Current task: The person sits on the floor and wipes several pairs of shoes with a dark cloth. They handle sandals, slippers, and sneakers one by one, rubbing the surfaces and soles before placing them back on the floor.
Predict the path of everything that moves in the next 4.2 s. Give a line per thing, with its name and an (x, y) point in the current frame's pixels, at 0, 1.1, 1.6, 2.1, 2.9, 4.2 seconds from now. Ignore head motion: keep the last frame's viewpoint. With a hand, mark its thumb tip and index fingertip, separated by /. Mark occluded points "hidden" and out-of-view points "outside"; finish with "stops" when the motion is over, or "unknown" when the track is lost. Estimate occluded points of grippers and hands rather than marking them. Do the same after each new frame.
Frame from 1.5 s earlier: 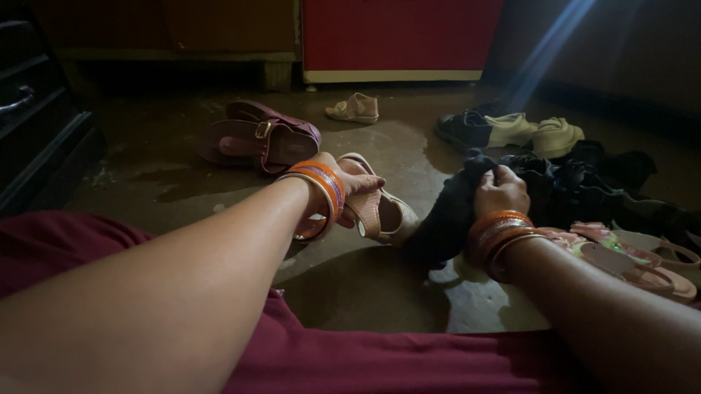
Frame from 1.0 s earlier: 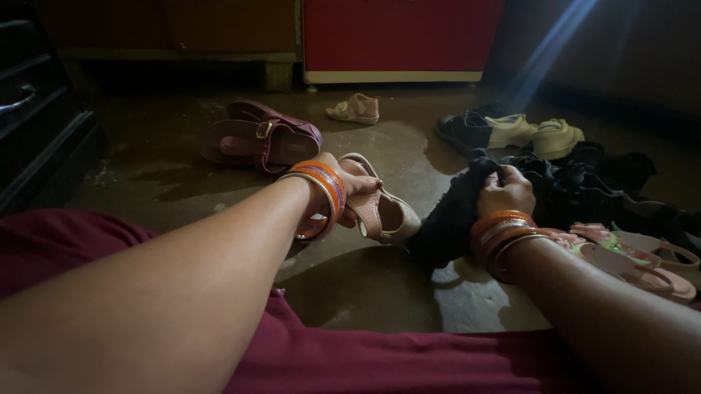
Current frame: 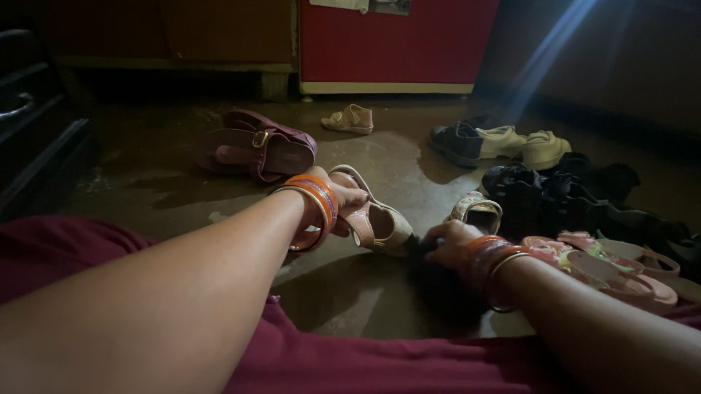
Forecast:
dark cloth: (440, 279) (411, 268) (414, 273) (397, 238) (417, 240) (444, 223)
pink child's sandal with glittery strap: (370, 217) (362, 214) (362, 213) (355, 212) (365, 218) (394, 217)
left hand: (365, 198)/(358, 201) (362, 193)/(353, 201) (361, 192)/(345, 204) (365, 196)/(335, 204) (363, 185)/(359, 168) (386, 213)/(383, 192)
right hand: (428, 258)/(425, 244) (394, 261)/(395, 223) (398, 255)/(400, 222) (393, 225)/(390, 199) (396, 251)/(407, 216) (423, 209)/(427, 193)

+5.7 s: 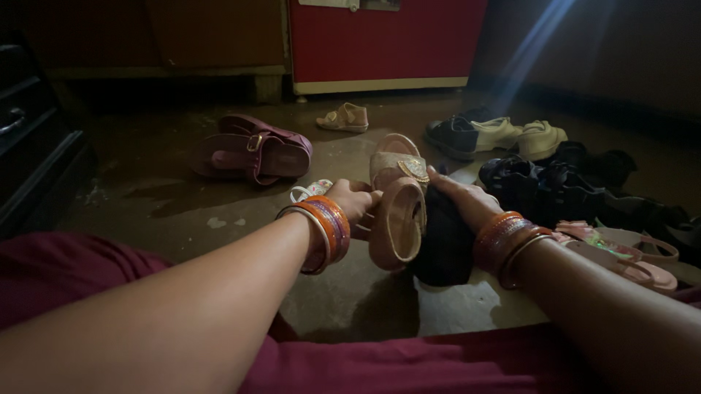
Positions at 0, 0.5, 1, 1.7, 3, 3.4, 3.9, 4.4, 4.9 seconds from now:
dark cloth: (444, 241) (439, 246) (446, 247) (424, 263) (429, 260) (422, 275) (382, 295) (405, 243) (402, 209)
pink child's sandal with glittery strap: (396, 202) (391, 219) (397, 224) (369, 260) (396, 190) (404, 201) (429, 184) stops
white floral child's shoe: (310, 193) (310, 193) (310, 193) (310, 193) (310, 193) (317, 205) (322, 213) (352, 228) (377, 224)
left hand: (381, 195)/(381, 197) (379, 190)/(380, 188) (382, 163)/(397, 186) (364, 205)/(362, 203) (354, 168)/(353, 207) (334, 190)/(324, 178) (328, 238)/(297, 223) (375, 279)/(336, 232) (402, 264)/(353, 211)
right hand: (431, 169)/(430, 196) (427, 166)/(407, 190) (427, 175)/(415, 181) (391, 201)/(393, 205) (429, 206)/(424, 217) (417, 205)/(437, 201) (394, 307)/(376, 265) (418, 250)/(416, 215) (407, 220)/(401, 189)

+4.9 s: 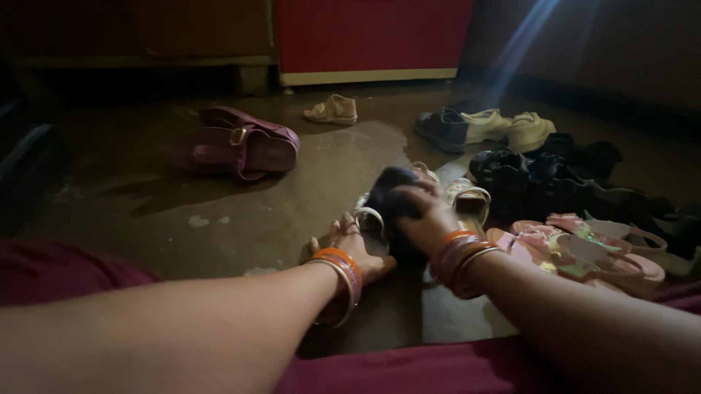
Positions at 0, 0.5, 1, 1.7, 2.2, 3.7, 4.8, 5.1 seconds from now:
dark cloth: (394, 208) (397, 219) (411, 250) (425, 209) (371, 208) (342, 197) (344, 196) (351, 211)
white floral child's shoe: (370, 227) (378, 240) (378, 249) (382, 246) (373, 239) (357, 223) stops
left hand: (395, 264)/(344, 209) (396, 276)/(352, 221) (395, 299)/(346, 235) (398, 289)/(341, 225) (387, 271)/(357, 219) (380, 253)/(336, 207) (384, 248)/(336, 214) (377, 250)/(342, 217)
right hand: (400, 219)/(394, 187) (410, 232)/(401, 212) (412, 257)/(412, 229) (428, 216)/(440, 191) (371, 223)/(374, 204) (353, 205)/(346, 185) (367, 233)/(340, 201) (358, 233)/(342, 211)

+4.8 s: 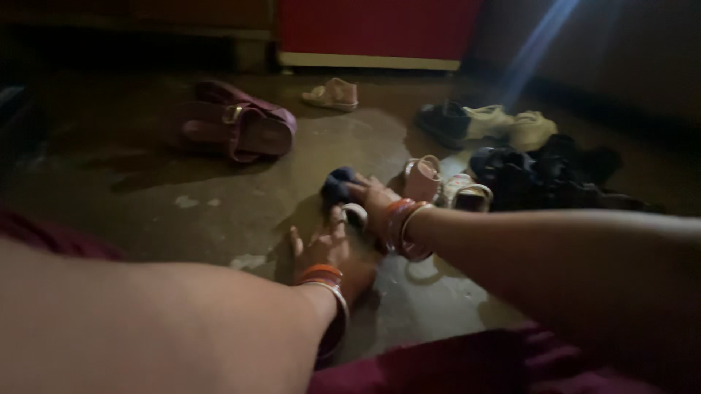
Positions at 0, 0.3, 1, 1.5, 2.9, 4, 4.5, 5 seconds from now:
dark cloth: (341, 188) (348, 204) (344, 192) (352, 182) (330, 189) (345, 180) (323, 201) (339, 188)
left hand: (382, 247)/(332, 207) (374, 248)/(339, 211) (381, 250)/(334, 207) (376, 253)/(341, 212) (381, 244)/(334, 205) (379, 243)/(336, 202) (389, 249)/(347, 217) (376, 248)/(334, 204)
right hand: (363, 227)/(337, 192) (355, 229)/(339, 204) (352, 215)/(343, 190) (361, 186)/(349, 175) (346, 190)/(340, 174) (358, 177)/(353, 166) (343, 206)/(336, 198) (348, 181)/(336, 167)

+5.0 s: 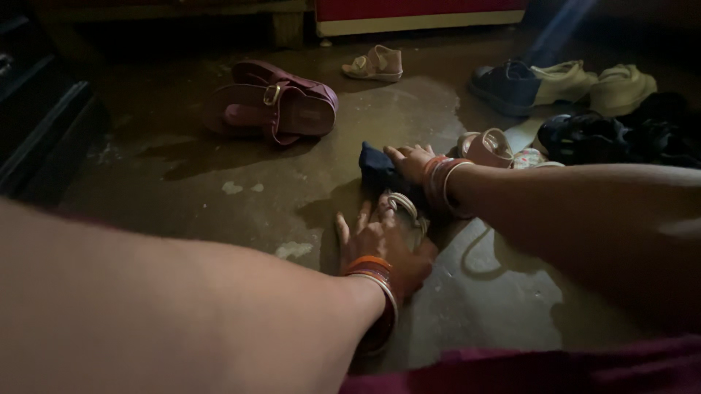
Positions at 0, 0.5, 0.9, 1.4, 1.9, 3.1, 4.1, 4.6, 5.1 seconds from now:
dark cloth: (382, 171) (366, 198) (378, 171) (366, 194) (368, 179) (370, 174) (385, 163) (373, 169) (368, 183)
white floral child's shoe: (406, 217) (400, 207) (406, 217) (404, 204) (397, 213) (399, 211) (407, 217) (400, 204) (391, 209)
left hand: (427, 245)/(378, 194) (433, 245)/(386, 210) (428, 244)/(381, 196) (444, 248)/(389, 208) (434, 238)/(379, 192) (429, 236)/(382, 190) (434, 241)/(380, 193) (430, 243)/(388, 197) (439, 241)/(392, 202)
right hand: (392, 163)/(379, 148) (373, 195)/(365, 184) (382, 166)/(383, 155) (382, 210)/(369, 190) (384, 177)/(376, 166) (377, 164)/(386, 150) (409, 177)/(399, 155) (395, 177)/(385, 147) (387, 199)/(377, 186)

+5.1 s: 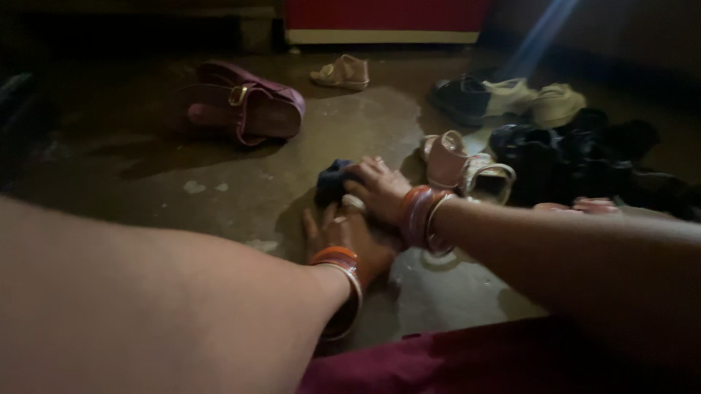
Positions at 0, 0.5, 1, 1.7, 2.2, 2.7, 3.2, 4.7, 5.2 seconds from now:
dark cloth: (334, 183) (345, 170) (415, 178) (428, 227) (398, 194) (432, 229) (401, 213) (378, 194) (429, 222)
white floral child's shoe: (355, 205) (368, 209) (379, 196) (377, 211) (362, 183) (384, 191) (360, 180) hidden (383, 193)
left hand: (399, 234)/(356, 198) (393, 236)/(349, 192) (385, 226)/(358, 199) (360, 180)/(396, 201) (347, 141)/(383, 160) (357, 148)/(394, 173) (340, 142)/(383, 159) (326, 155)/(368, 168) (349, 159)/(384, 174)
right hand: (353, 198)/(344, 186) (356, 160)/(354, 151) (409, 142)/(402, 135) (403, 197)/(403, 173) (388, 160)/(374, 123) (427, 190)/(417, 173) (390, 178)/(367, 153) (368, 165)/(340, 139) (430, 195)/(415, 179)

